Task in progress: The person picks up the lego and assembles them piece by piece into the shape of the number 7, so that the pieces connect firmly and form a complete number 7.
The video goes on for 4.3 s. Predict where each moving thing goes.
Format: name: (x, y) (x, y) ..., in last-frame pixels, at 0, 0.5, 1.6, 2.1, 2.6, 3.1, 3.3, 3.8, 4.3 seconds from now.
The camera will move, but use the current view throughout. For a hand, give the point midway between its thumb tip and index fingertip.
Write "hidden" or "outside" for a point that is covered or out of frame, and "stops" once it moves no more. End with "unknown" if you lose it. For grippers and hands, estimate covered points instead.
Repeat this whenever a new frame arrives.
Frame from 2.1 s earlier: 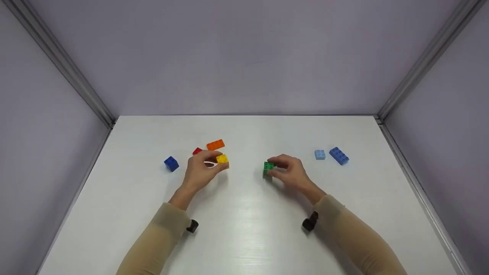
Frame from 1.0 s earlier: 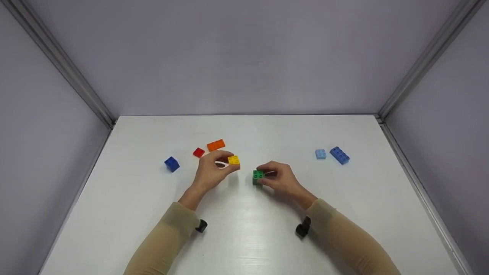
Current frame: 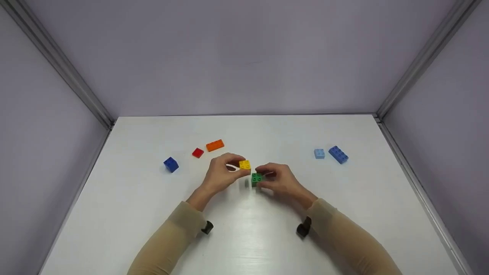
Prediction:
yellow square lego brick: (245, 166) (251, 169) (257, 170) stops
left hand: (249, 164) (254, 167) (258, 168) stops

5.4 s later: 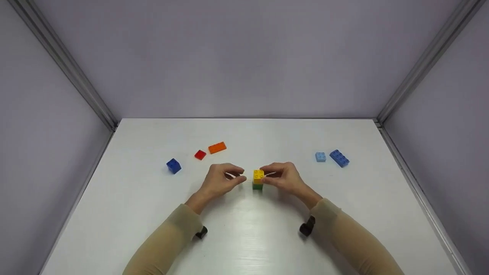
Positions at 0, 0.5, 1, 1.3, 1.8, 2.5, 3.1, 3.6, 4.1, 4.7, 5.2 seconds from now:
dark blue square lego brick: (174, 166) (174, 166) (174, 166) (174, 166) (174, 166) (174, 166) (174, 165) (174, 165) (174, 166) (179, 166) (185, 165)
left hand: (247, 173) (236, 169) (224, 164) (215, 161) (201, 159) (183, 159) (176, 161) (175, 164) (174, 164) (179, 164) (186, 163)

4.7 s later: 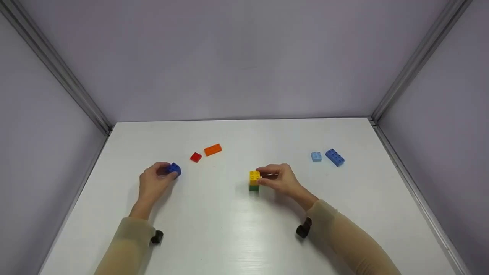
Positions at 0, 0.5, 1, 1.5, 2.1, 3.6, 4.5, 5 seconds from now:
dark blue square lego brick: (174, 170) (180, 168) (189, 167) (199, 167) (215, 165) (245, 164) (253, 168) (253, 169)
left hand: (175, 167) (182, 166) (190, 165) (199, 165) (215, 162) (245, 161) (254, 164) (254, 165)
right hand: (257, 174) (257, 174) (257, 174) (257, 174) (256, 173) (254, 169) stops

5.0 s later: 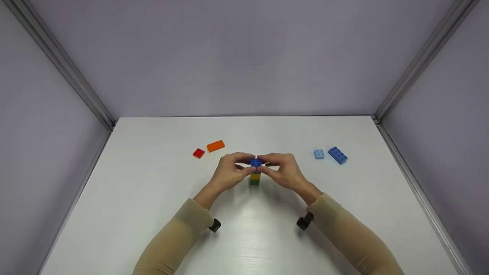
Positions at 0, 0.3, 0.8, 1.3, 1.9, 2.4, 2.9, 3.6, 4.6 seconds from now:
left hand: (257, 162) (258, 162) (257, 161) (257, 162) (258, 163) (257, 164) (257, 164) (249, 161) (215, 146)

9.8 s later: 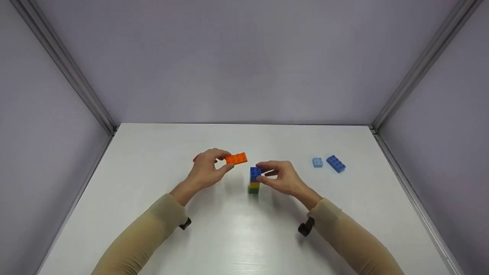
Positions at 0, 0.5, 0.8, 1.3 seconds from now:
orange rectangular lego brick: (236, 159) (242, 161) (247, 166) (251, 168)
left hand: (234, 159) (240, 162) (244, 165) (249, 168)

